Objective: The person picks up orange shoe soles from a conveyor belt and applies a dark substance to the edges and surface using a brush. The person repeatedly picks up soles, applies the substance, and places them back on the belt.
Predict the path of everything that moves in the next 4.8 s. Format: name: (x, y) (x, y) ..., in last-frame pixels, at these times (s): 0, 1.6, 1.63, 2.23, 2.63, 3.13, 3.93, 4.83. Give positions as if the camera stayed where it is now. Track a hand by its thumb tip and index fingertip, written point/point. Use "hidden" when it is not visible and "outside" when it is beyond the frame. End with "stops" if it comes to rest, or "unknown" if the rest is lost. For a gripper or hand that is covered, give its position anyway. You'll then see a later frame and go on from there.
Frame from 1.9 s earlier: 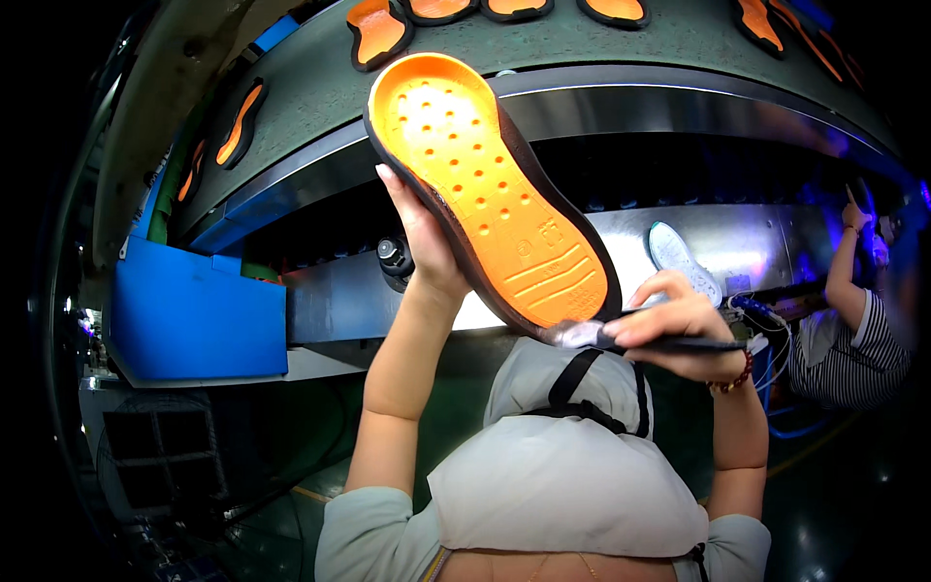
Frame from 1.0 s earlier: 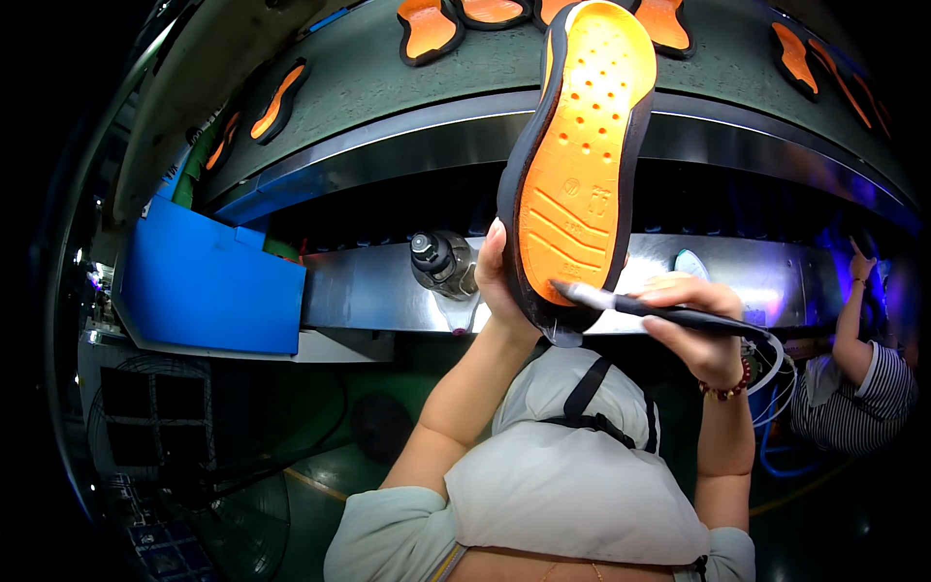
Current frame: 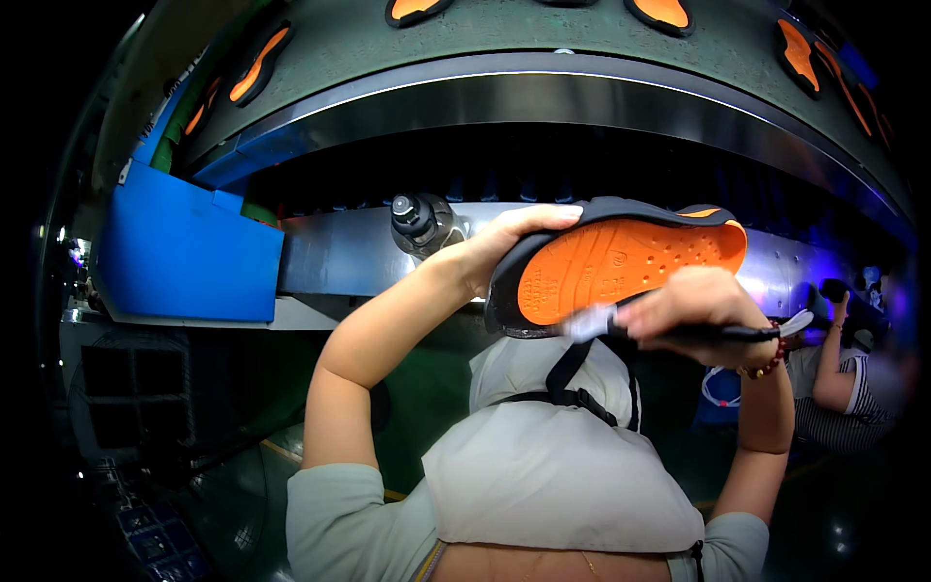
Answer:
black-handled glue brush with hose: (655, 326) (638, 358) (645, 337) (642, 340) (662, 299) (673, 319) (661, 322) (690, 320)
orange shoe sole with black rim: (618, 266) (558, 244) (565, 247) (557, 216) (534, 194) (525, 181) (625, 266) (573, 290)
left hand: (574, 209)/(602, 229) (480, 190)/(571, 184) (483, 192)/(573, 186) (461, 181)/(553, 159) (430, 156)/(543, 112) (403, 159)/(488, 108) (594, 222)/(615, 248) (501, 251)/(512, 262)
right hand: (643, 341)/(640, 333) (618, 342)/(619, 332) (625, 341)/(627, 330) (632, 364)/(627, 344) (649, 317)/(651, 293) (665, 337)/(663, 317) (655, 342)/(649, 327) (691, 336)/(685, 326)

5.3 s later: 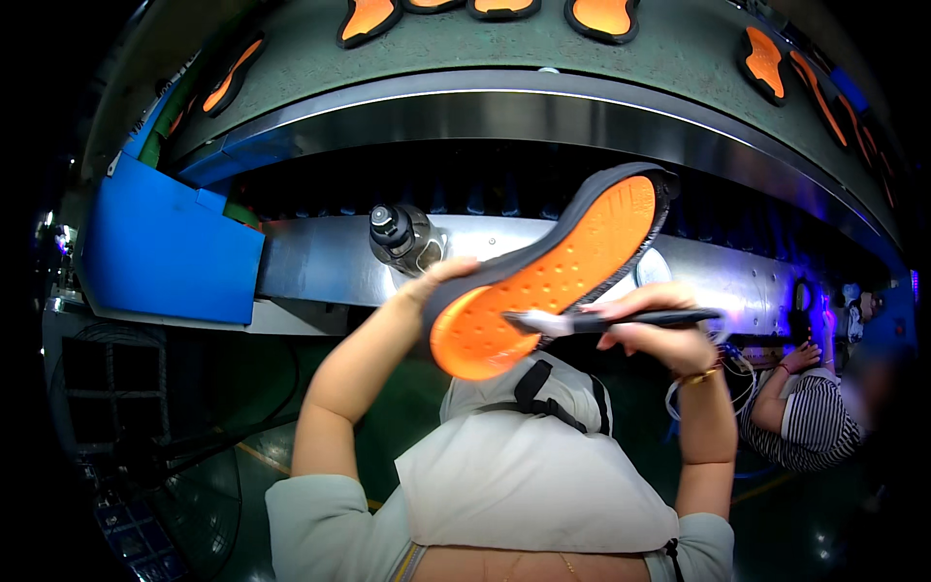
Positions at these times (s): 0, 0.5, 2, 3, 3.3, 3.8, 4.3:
black-handled glue brush with hose: (611, 320) (619, 285) (589, 261) (610, 246) (600, 219) (596, 350) (621, 258)
orange shoe sole with black rim: (550, 274) (530, 280) (248, 67) stops
orange shoe sole with black rim: (370, 19) (370, 19) (370, 19) (420, 272) (538, 278) (511, 252) (541, 259)
left hand: (476, 263)/(509, 275) (479, 274)/(512, 279) (277, 66)/(294, 62) (357, 252)/(440, 210) (467, 222)/(541, 215) (435, 205)/(508, 194) (456, 204)/(531, 184)
right hand: (619, 334)/(605, 315) (614, 287)/(611, 274) (616, 274)/(603, 250) (617, 251)/(613, 234) (601, 222)/(597, 208) (578, 357)/(572, 346) (604, 269)/(604, 242)

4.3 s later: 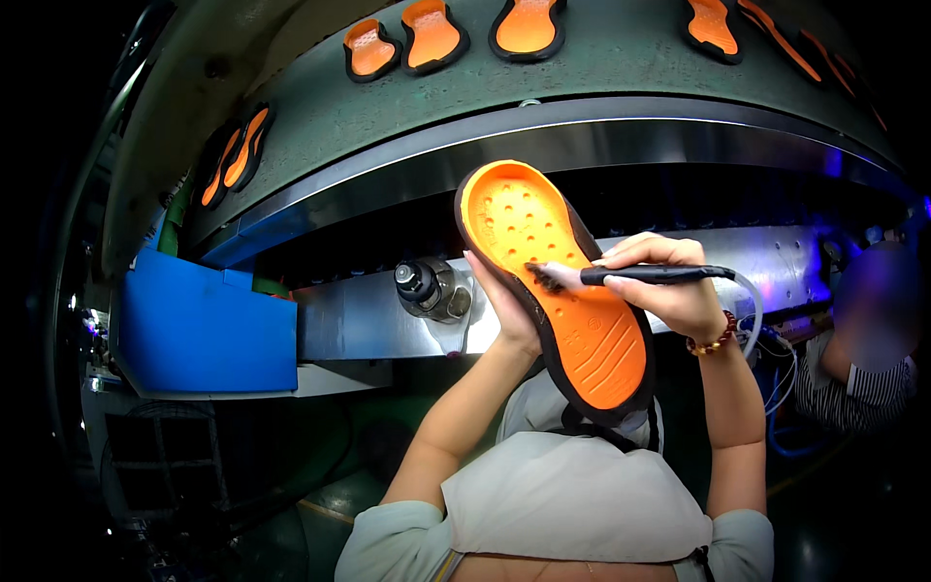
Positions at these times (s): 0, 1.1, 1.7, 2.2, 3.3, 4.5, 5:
black-handled glue brush with hose: (626, 275) (655, 341) (606, 359) (621, 372) (669, 364) (637, 272) (651, 329)
orange shoe sole with black rim: (556, 288) (499, 232) (535, 180) (541, 179) (580, 325) (575, 281) (507, 237)
left hand: (464, 255)/(531, 218) (395, 202)/(459, 154) (469, 255)/(505, 221) (459, 235)/(503, 209) (493, 300)/(526, 304) (481, 239)/(567, 219) (414, 238)/(513, 182)
right hand: (611, 290)/(605, 264) (651, 361)/(642, 345) (596, 367)/(594, 351) (598, 394)/(586, 380) (657, 383)/(646, 374) (620, 287)/(615, 264) (629, 352)/(622, 333)

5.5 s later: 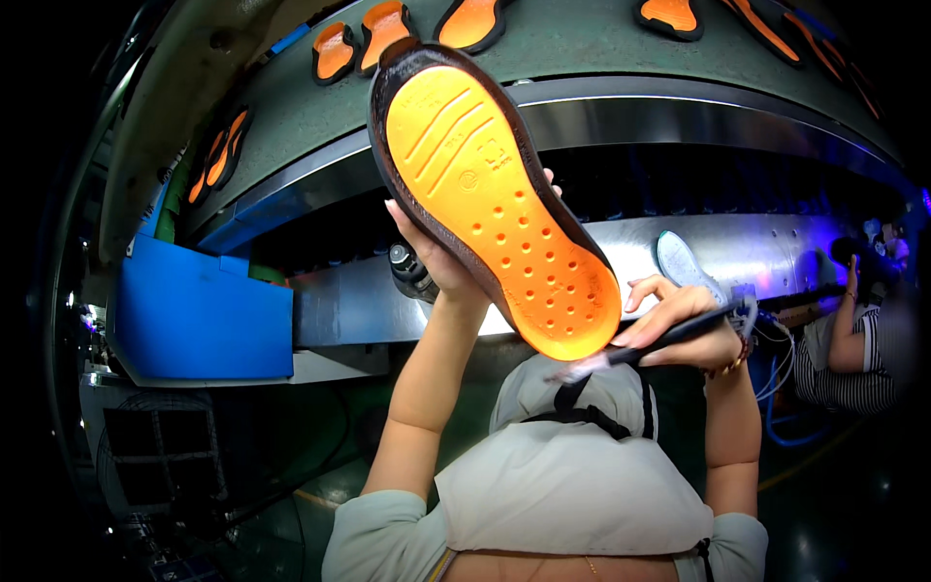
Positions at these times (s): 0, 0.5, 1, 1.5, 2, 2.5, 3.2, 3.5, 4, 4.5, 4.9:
black-handled glue brush with hose: (647, 345) (647, 346) (651, 354) (660, 331) (698, 300) (620, 264) (633, 219) (573, 283) (644, 239) (693, 261) (648, 263)
orange shoe sole with black rim: (495, 204) (593, 208) (588, 310) (576, 303) (561, 298) (567, 278) (553, 278) (540, 274) (539, 271) (488, 274) (237, 164)
left hand: (391, 202)/(490, 145) (503, 247)/(554, 234) (571, 277)/(578, 290) (515, 271)/(537, 285) (466, 277)/(491, 284) (547, 281)/(566, 286) (518, 281)/(540, 285) (501, 273)/(531, 277) (492, 269)/(528, 262) (397, 300)/(447, 286) (236, 178)/(253, 147)
right hand: (646, 364)/(635, 345) (635, 372)/(621, 351) (639, 375)/(630, 370) (660, 345)/(648, 334) (691, 318)/(686, 303) (597, 253)/(603, 272) (633, 202)/(628, 215) (568, 299)/(564, 288) (627, 233)/(625, 226) (719, 253)/(706, 250) (673, 253)/(655, 250)

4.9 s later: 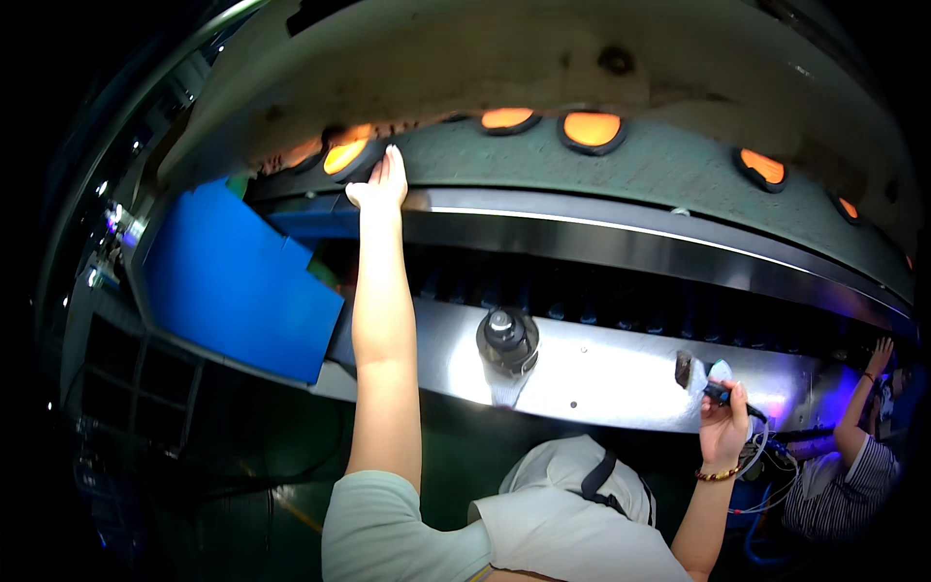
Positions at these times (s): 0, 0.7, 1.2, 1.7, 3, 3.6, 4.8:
black-handled glue brush with hose: (719, 391) (701, 399) (710, 372) (738, 373) (727, 401) (717, 441) (721, 434)
orange shoe sole with black rim: (761, 167) (670, 144) (580, 134) (563, 220) (635, 384) (628, 370) (675, 306)
left hand: (345, 169)/(374, 145) (465, 140)/(460, 122) (553, 155)/(552, 145) (499, 309)/(515, 262) (583, 348)/(646, 333) (567, 337)/(628, 317) (609, 382)/(694, 351)
right hand: (739, 388)/(727, 383) (719, 403)/(711, 397) (714, 375)/(708, 358) (727, 380)/(739, 361) (715, 409)/(710, 394) (704, 447)/(700, 433) (721, 446)/(724, 428)

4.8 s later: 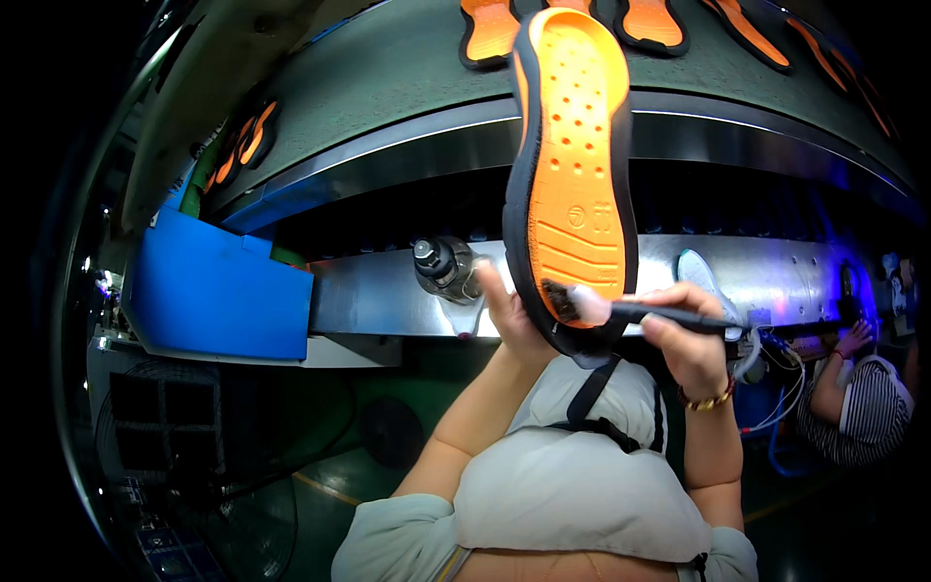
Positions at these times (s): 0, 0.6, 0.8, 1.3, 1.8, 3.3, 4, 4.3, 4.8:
black-handled glue brush with hose: (640, 314) (622, 323) (634, 322) (633, 344) (680, 338) (646, 333) (640, 328) (647, 343) (629, 349)
orange shoe sole with black rim: (572, 186) (574, 180) (564, 171) (583, 166) (609, 296) (562, 282) (508, 237) (502, 230) (577, 191)
left hand: (468, 266)/(561, 216) (469, 245)/(547, 215) (482, 236)/(518, 210) (488, 206)/(528, 186) (573, 248)/(604, 261) (486, 246)/(587, 234) (432, 233)/(533, 178) (423, 228)/(524, 168) (501, 268)/(556, 239)
right hand: (645, 329)/(641, 306) (616, 337)/(618, 316) (623, 338)/(624, 317) (624, 368)/(618, 348) (662, 355)/(649, 346) (635, 340)/(628, 323) (627, 341)/(619, 327) (631, 363)/(623, 345) (624, 366)/(613, 349)

